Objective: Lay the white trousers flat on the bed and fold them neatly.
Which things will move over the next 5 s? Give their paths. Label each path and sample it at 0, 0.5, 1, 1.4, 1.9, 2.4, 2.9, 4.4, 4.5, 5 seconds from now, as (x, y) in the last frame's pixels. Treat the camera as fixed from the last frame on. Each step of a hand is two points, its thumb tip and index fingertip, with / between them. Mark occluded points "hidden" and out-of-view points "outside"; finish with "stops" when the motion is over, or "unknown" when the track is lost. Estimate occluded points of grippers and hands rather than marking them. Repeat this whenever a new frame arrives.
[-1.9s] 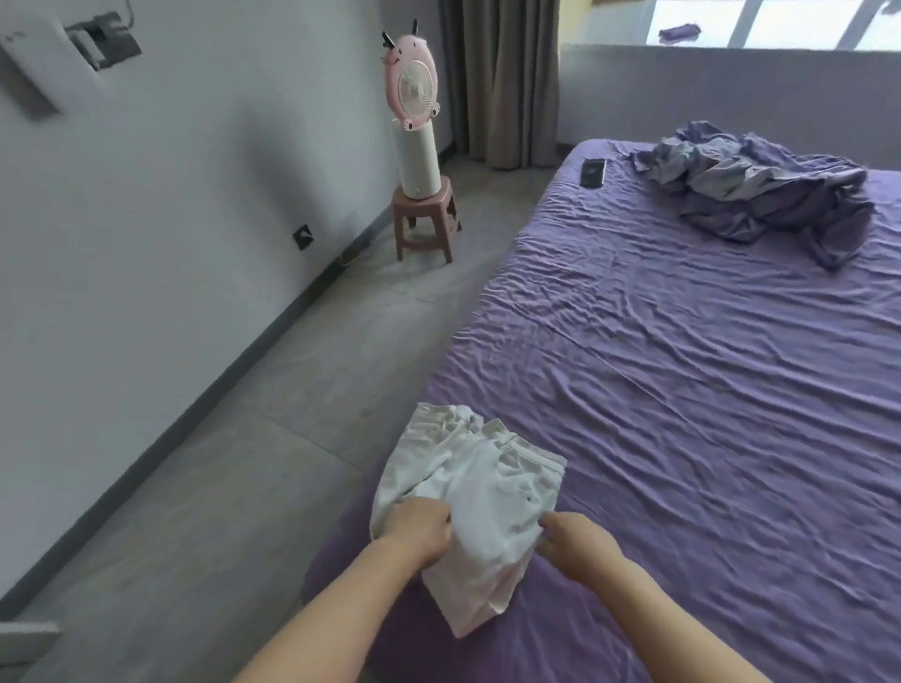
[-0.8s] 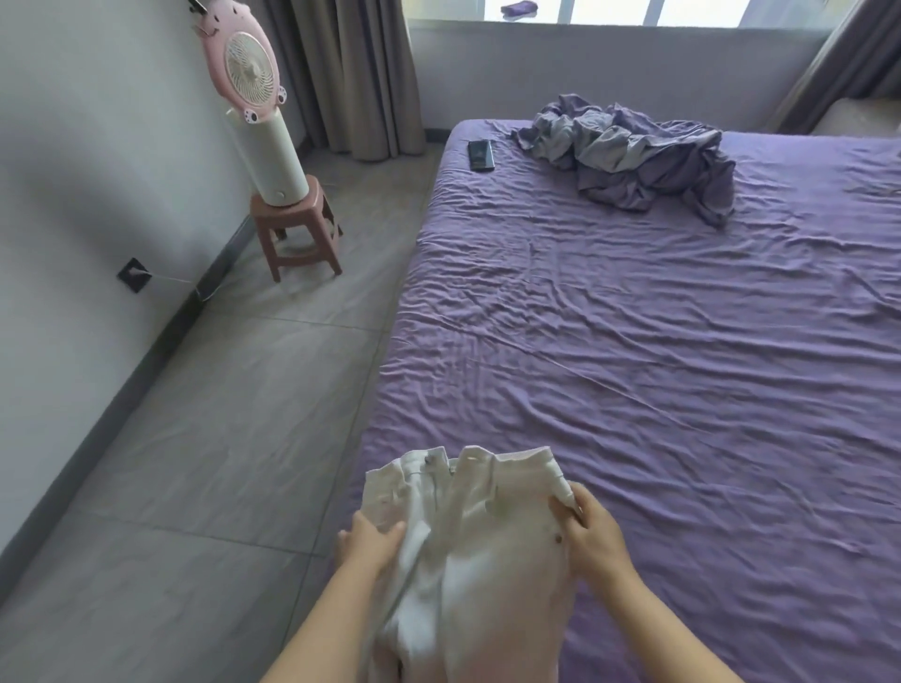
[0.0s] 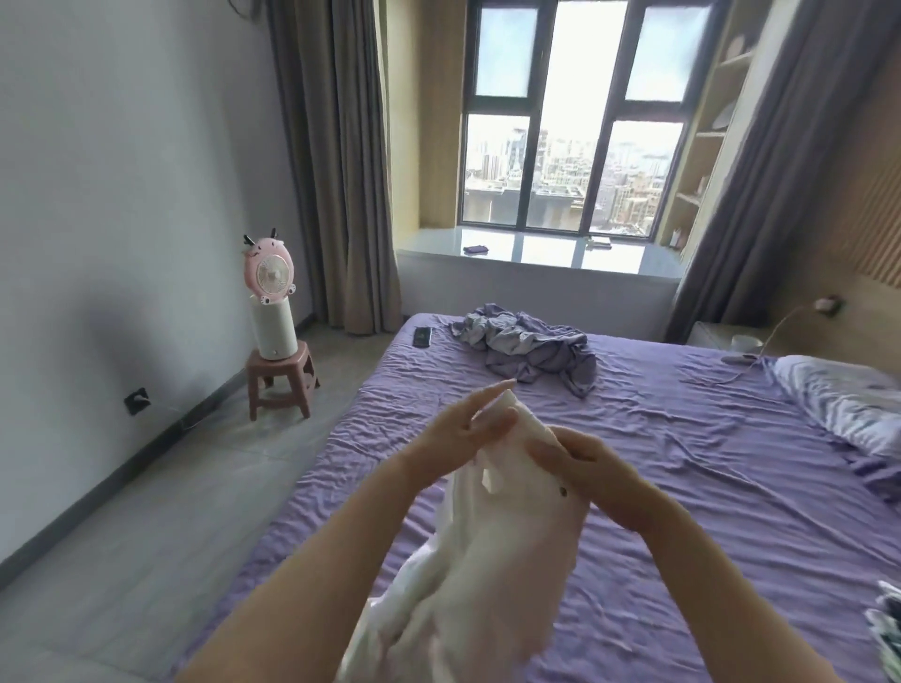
white trousers: (486, 563) (608, 642) outside outside outside outside outside outside outside outside
left hand: (511, 415)/(517, 391) (654, 485)/(620, 485) (703, 623)/(669, 578) (808, 553)/(751, 527) outside/(847, 506) outside outside outside outside outside
right hand: (530, 446)/(514, 447) (707, 464)/(682, 461) outside outside outside outside outside outside outside outside

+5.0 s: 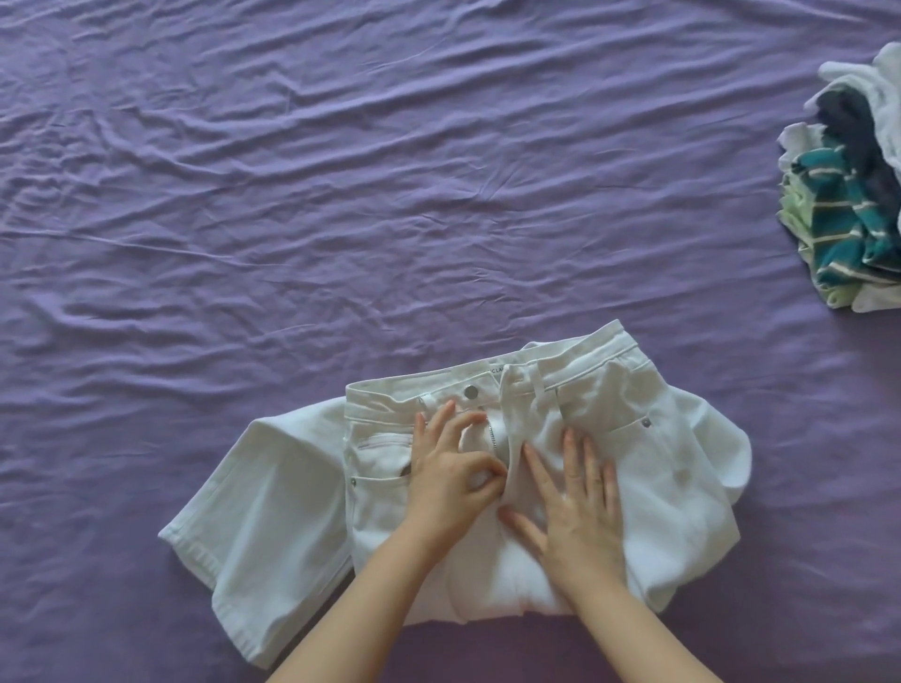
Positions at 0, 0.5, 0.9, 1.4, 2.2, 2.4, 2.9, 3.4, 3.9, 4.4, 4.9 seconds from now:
white trousers: (486, 507) (477, 500) (471, 493) (464, 495) (468, 498) (473, 498) (477, 511) (484, 525) (488, 508) (505, 525) hidden
left hand: (505, 473)/(505, 474) (491, 394)/(487, 388) (482, 390)/(479, 385) (472, 379)/(468, 362) (491, 361)/(472, 386) (499, 368)/(468, 384) (508, 398)/(501, 399) (528, 410)/(520, 407) (435, 404)/(383, 358) (376, 438)/(368, 430) unknown
right hand: (509, 491)/(533, 447) (500, 501)/(529, 438) (487, 494)/(500, 424) (498, 441)/(502, 405) (481, 376)/(481, 367) (484, 381)/(486, 373) (496, 374)/(503, 373) (513, 384)/(512, 375) (579, 393)/(607, 326) (583, 384)/(594, 400) unknown

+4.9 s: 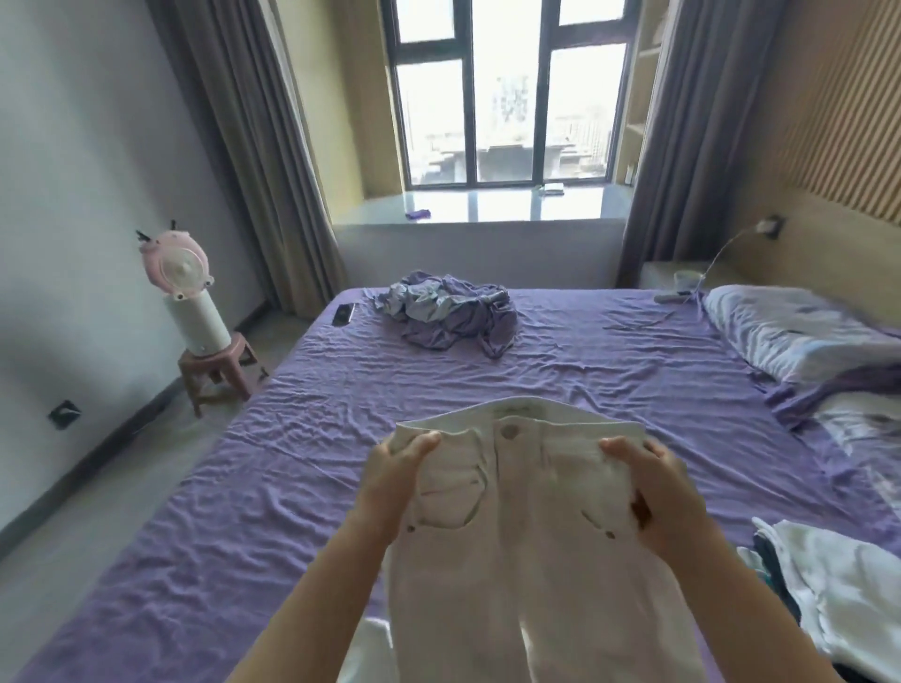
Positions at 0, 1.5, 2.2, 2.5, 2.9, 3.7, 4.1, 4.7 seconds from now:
white trousers: (521, 577) (309, 310) (251, 455) (310, 515) (353, 536) (362, 455) (459, 477) (374, 637)
left hand: (437, 437)/(439, 440) outside (333, 138)/(252, 209) (331, 379)/(300, 300) (333, 387)/(360, 356) (200, 217)/(250, 214) (318, 201)/(371, 206) (279, 558)/(258, 543)
right hand: (600, 442)/(603, 443) (335, 71)/(397, 69) (223, 298)/(253, 256) (323, 444)/(356, 402) (346, 448)/(372, 407) (499, 340)/(490, 343) (648, 313)/(629, 319) (473, 491)/(490, 503)

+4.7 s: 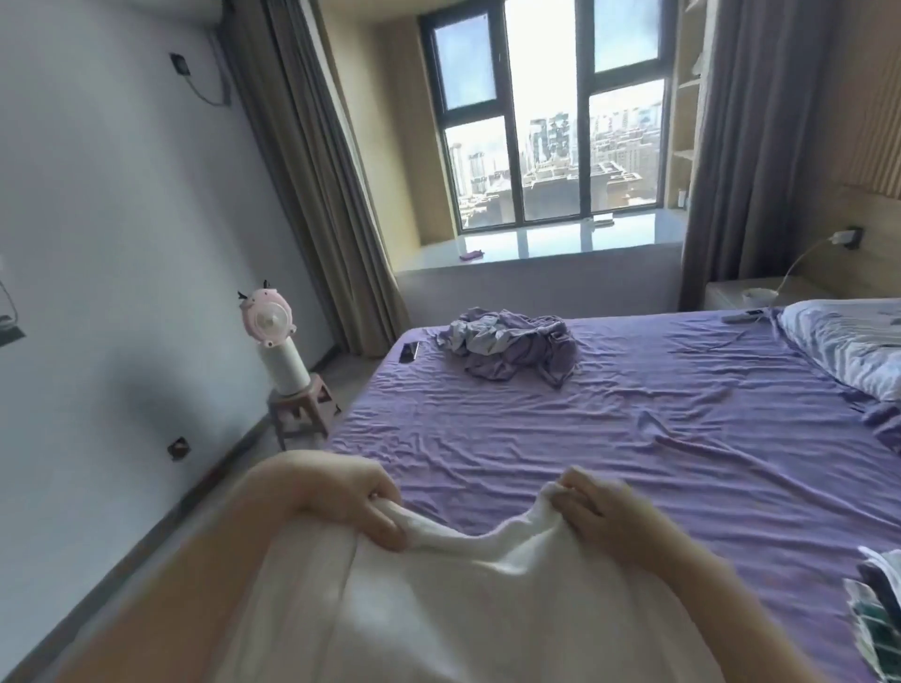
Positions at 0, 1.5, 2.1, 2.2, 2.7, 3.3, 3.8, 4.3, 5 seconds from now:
white trousers: (479, 613) outside outside outside outside outside outside outside outside
left hand: (401, 543)/(385, 531) outside/(370, 636) (431, 678)/(437, 637) outside/(446, 639) (495, 681)/(485, 653) outside outside (411, 609)/(401, 612) outside/(524, 678)
right hand: (551, 496)/(568, 507) (419, 605)/(432, 580) (440, 663)/(445, 631) outside/(463, 650) outside outside outside outside/(456, 675) outside

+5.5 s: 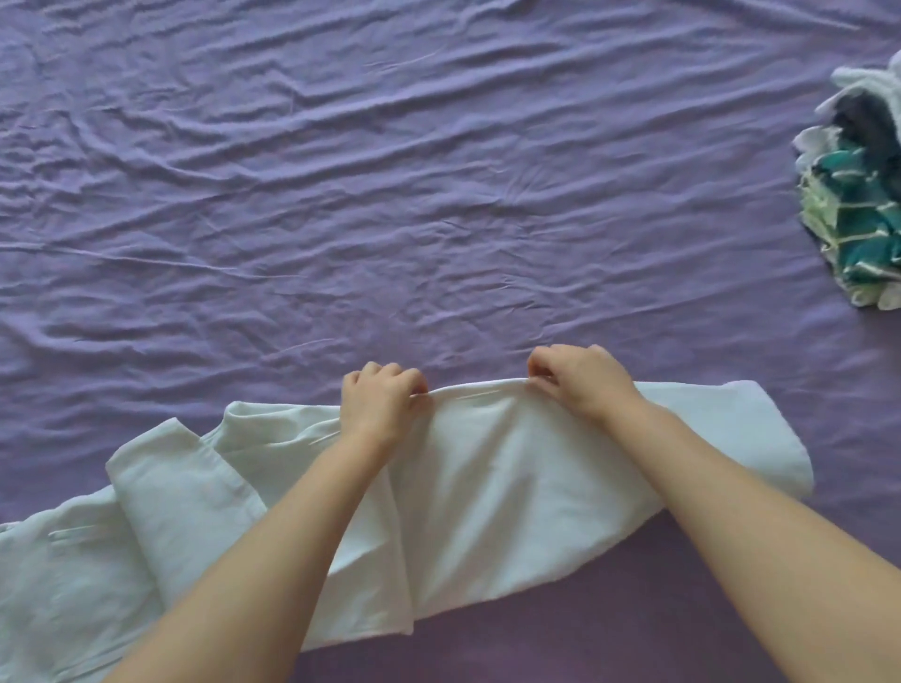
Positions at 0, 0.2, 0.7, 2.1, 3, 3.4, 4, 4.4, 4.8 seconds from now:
white trousers: (394, 514) (391, 508) (410, 486) (472, 511) (404, 510) (405, 500) (415, 495) (390, 522) (347, 531)
left hand: (431, 386)/(422, 381) (473, 399)/(457, 388) (591, 402)/(586, 384) (675, 476)/(635, 427) (505, 561)/(478, 495) (532, 581)/(506, 501) (529, 536)/(519, 476) (341, 541)/(338, 499) (224, 590)/(191, 519)
right hand: (524, 368)/(533, 368) (585, 396)/(620, 387) (697, 370)/(707, 363) (773, 479)/(764, 451) (459, 402)/(483, 399) (527, 373)/(568, 377) (537, 460)/(541, 412) (444, 507)/(464, 458) (238, 510)/(275, 475)

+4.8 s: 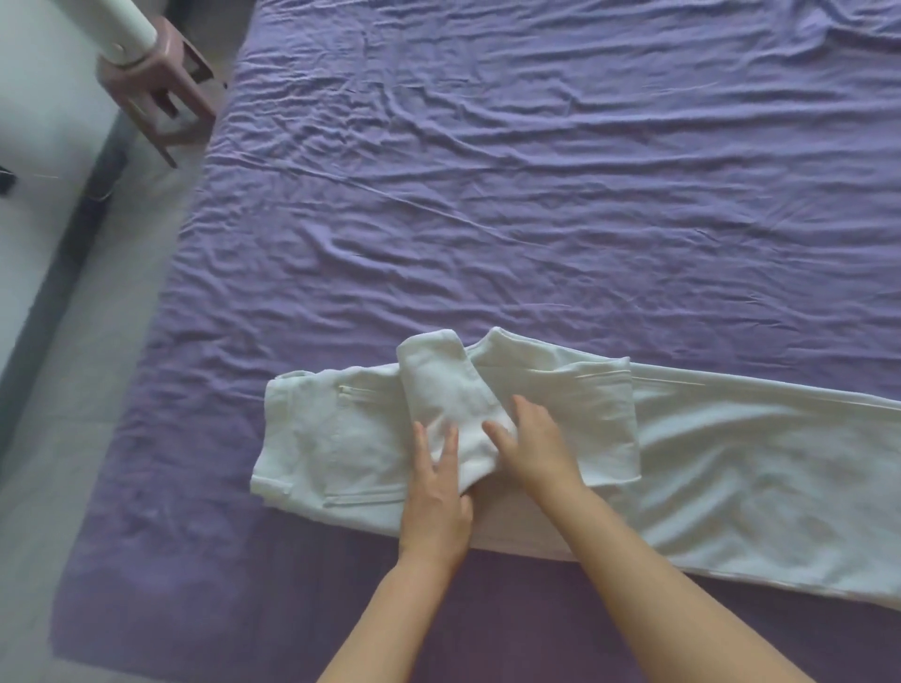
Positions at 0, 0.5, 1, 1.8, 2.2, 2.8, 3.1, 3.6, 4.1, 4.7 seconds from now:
white trousers: (591, 465) (602, 462) (647, 459) (681, 465) (666, 454) (659, 450) (649, 450) (646, 453) (654, 460) (716, 462)
left hand: (455, 483)/(447, 414) (799, 529)/(780, 468) (828, 499)/(768, 474) (802, 489)/(765, 423) (743, 425)/(703, 383) (607, 340)/(588, 347) (696, 418)/(670, 381) (748, 528)/(716, 478) (796, 506)/(750, 459) outside/(899, 450)
right hand: (486, 420)/(506, 404) (773, 401)/(756, 381) outside outside outside outside outside outside outside outside

